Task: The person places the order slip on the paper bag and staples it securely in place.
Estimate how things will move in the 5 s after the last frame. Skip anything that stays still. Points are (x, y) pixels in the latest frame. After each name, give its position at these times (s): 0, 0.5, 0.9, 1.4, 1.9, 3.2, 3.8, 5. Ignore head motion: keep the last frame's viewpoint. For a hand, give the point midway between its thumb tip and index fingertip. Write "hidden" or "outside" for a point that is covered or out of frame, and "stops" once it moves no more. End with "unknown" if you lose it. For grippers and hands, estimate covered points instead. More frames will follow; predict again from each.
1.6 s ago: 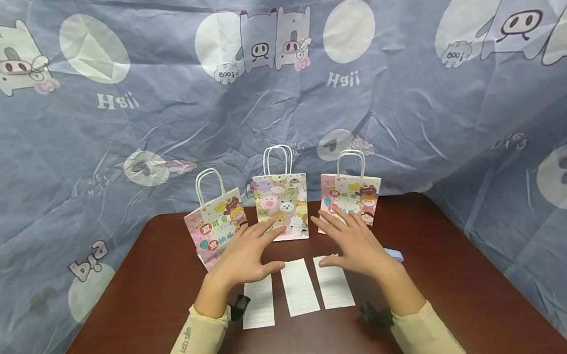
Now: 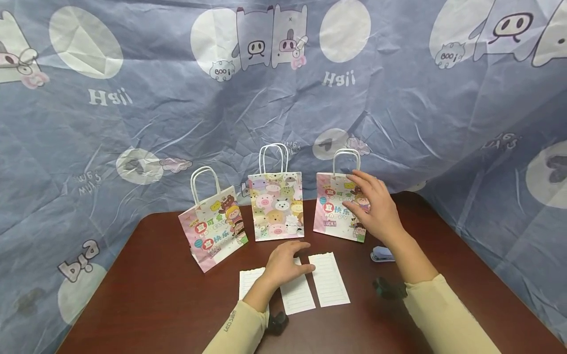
pink paper gift bag with cartoon children: (343, 206) (343, 206) (343, 206) (343, 207) (343, 208) (345, 210) (345, 211) (345, 230)
white lined order slip: (329, 278) (329, 278) (329, 278) (329, 278) (329, 278) (329, 282) (330, 273) (333, 247)
left hand: (318, 256) (321, 264) (322, 267) (321, 266) (321, 266) (327, 270) (328, 261) (330, 244)
right hand: (353, 191) (374, 173) (372, 172) (367, 177) (366, 181) (370, 183) (372, 183) (371, 196)

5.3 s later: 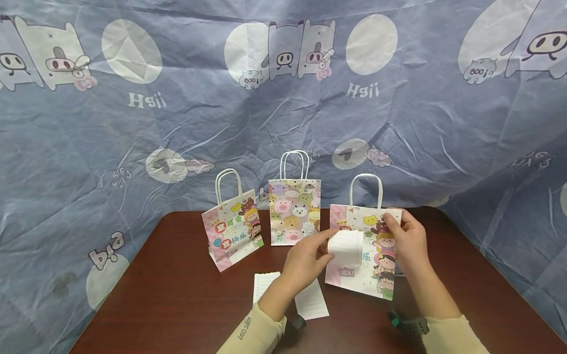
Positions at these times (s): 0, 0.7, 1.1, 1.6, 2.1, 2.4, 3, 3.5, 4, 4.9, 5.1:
pink paper gift bag with cartoon children: (362, 251) (359, 252) (359, 252) (356, 250) (355, 252) (355, 253) (353, 252) stops
white lined order slip: (346, 246) (360, 233) (361, 229) (357, 232) (356, 236) (351, 240) stops
left hand: (342, 243) (355, 231) (355, 226) (356, 226) (356, 226) (355, 227) (354, 225) (353, 227) stops
right hand: (391, 214) (387, 215) (386, 216) (377, 215) (374, 221) stops

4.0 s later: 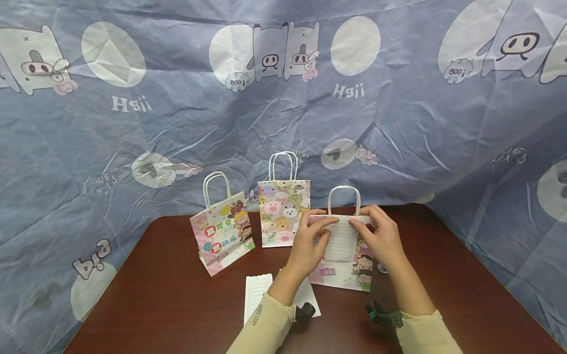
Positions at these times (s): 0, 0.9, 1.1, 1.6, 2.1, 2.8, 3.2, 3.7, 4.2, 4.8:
small light blue stapler: (385, 266) (385, 266) (385, 266) (385, 266) (385, 266) (385, 266) (391, 265) (395, 256) (399, 249) (404, 240)
right hand: (358, 220) (356, 221) (358, 219) (383, 213) (398, 243) (407, 263) (404, 266) (407, 256) (410, 246) (413, 234)

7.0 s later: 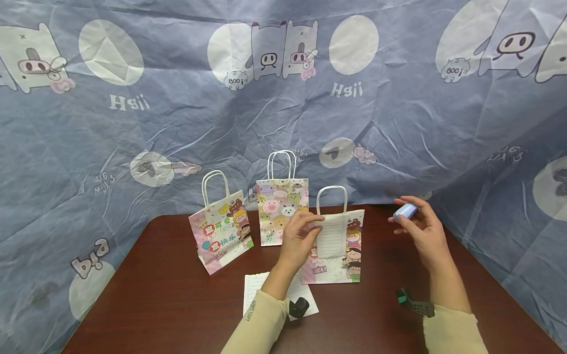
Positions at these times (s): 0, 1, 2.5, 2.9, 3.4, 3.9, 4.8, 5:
small light blue stapler: (405, 212) (394, 206) (343, 217) (337, 216) stops
right hand: (408, 208) (397, 205) (344, 220) (340, 219) stops

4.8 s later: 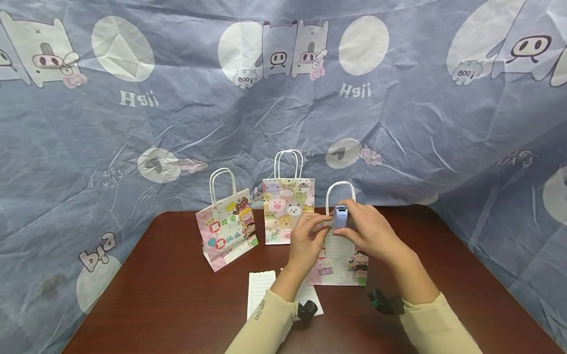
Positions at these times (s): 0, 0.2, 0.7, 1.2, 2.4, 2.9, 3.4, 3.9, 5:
pink paper gift bag with cartoon children: (338, 250) (339, 249) (339, 250) (339, 250) (341, 250) (341, 250) (341, 250) (342, 250) (345, 240)
white lined order slip: (339, 238) (340, 237) (340, 238) (341, 239) (341, 238) (342, 238) (342, 238) (342, 237) (347, 227)
small light blue stapler: (340, 217) (341, 218) (342, 218) (343, 218) (341, 219) (340, 219) (350, 221) (371, 221) (399, 260)
left hand: (338, 224) (338, 224) (340, 224) (339, 224) (338, 223) (338, 224) (338, 224) (336, 225) (342, 210)
right hand: (342, 221) (343, 220) (344, 221) (344, 223) (342, 221) (341, 222) (348, 222) (366, 223) (401, 261)

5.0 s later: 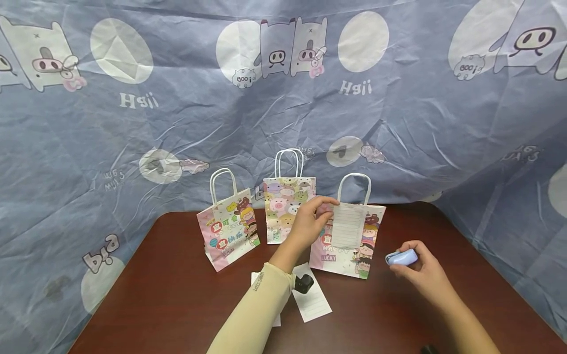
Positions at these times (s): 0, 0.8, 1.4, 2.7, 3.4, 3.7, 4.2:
pink paper gift bag with cartoon children: (346, 239) (358, 229) (363, 223) stops
white lined order slip: (348, 226) (360, 215) (364, 211) stops
small light blue stapler: (401, 259) (396, 270) (393, 276) (388, 279) stops
left hand: (343, 209) (351, 197) (353, 196) (323, 204) (320, 246) (322, 266) (311, 276)
right hand: (403, 259) (402, 273) (398, 276) stops

